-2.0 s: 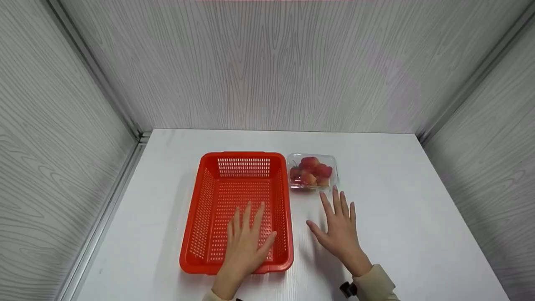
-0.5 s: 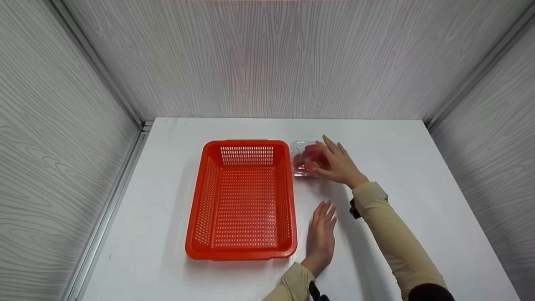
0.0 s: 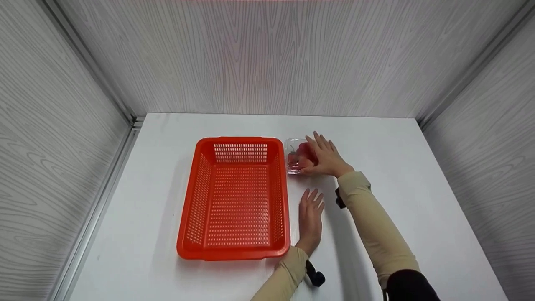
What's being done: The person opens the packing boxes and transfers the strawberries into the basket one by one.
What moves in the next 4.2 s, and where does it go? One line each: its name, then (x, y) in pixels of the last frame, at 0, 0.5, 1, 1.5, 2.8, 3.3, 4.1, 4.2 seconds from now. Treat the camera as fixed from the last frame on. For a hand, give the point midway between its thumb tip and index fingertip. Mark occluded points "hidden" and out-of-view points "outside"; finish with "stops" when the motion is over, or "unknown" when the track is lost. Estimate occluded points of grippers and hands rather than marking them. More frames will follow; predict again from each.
clear plastic clamshell box: (306, 156) (307, 158) (310, 164) (313, 174) (315, 182) stops
left hand: (307, 190) (301, 182) (305, 180) (303, 183) (305, 191) (304, 190) (308, 196) (308, 196)
right hand: (301, 150) (297, 154) (299, 161) (301, 171) (303, 179) stops

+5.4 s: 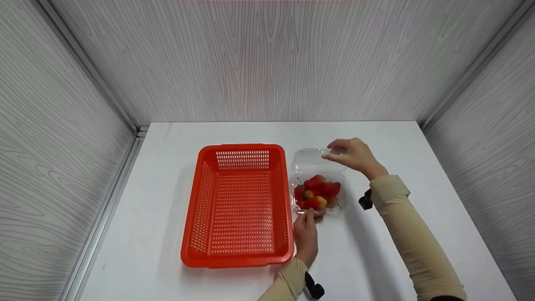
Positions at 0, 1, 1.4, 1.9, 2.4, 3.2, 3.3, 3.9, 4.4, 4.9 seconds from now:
left hand: (311, 205) (312, 207) (312, 207) (324, 226) (342, 281) (188, 194) (187, 196) stops
right hand: (321, 150) (334, 164) (336, 166) (343, 169) (347, 170) (348, 174) (348, 174) (348, 174) (348, 174) (345, 171)

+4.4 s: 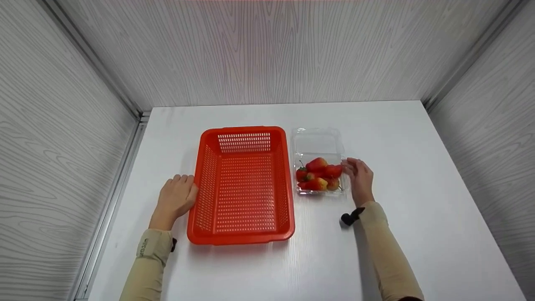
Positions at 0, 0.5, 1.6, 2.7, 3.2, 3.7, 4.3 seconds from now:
red and yellow strawberry: (317, 164) (317, 164) (316, 165) (314, 154) (295, 141) (265, 141) (241, 157)
right hand: (349, 155) (345, 152) (313, 160) (309, 151) (290, 139) (261, 138) (238, 155)

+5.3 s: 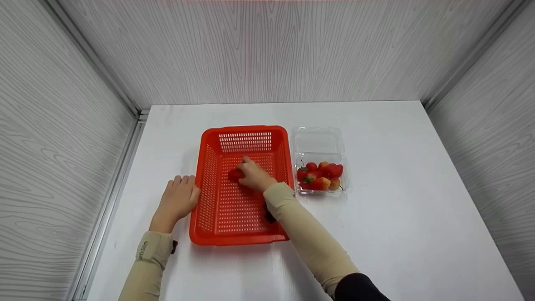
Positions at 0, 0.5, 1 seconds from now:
right hand: (234, 171) (231, 166) (228, 155)

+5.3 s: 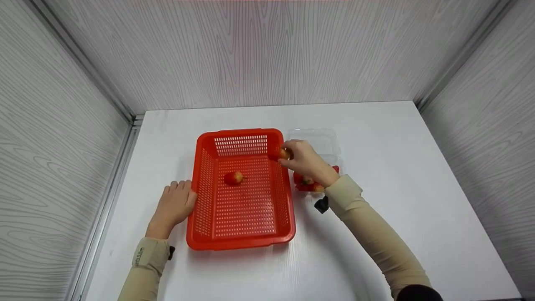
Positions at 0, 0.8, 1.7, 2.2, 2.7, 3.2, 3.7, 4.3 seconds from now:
red and yellow strawberry: (279, 154) (254, 152) (250, 172) (251, 177) stops
right hand: (276, 153) (255, 152) (250, 170) (252, 174) (249, 176) (250, 172) (246, 166) (265, 135)

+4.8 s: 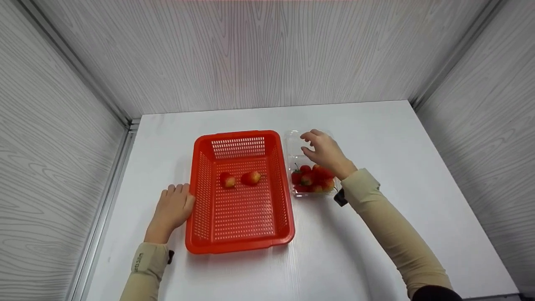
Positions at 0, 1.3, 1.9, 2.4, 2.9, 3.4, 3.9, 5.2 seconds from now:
red strawberry with green leaves: (308, 179) (308, 179) (308, 176) (306, 170) (301, 158) (278, 156) (244, 165) (232, 200)
right hand: (297, 140) (304, 177) (303, 174) (301, 168) (295, 157) (272, 153) (240, 162) (231, 198)

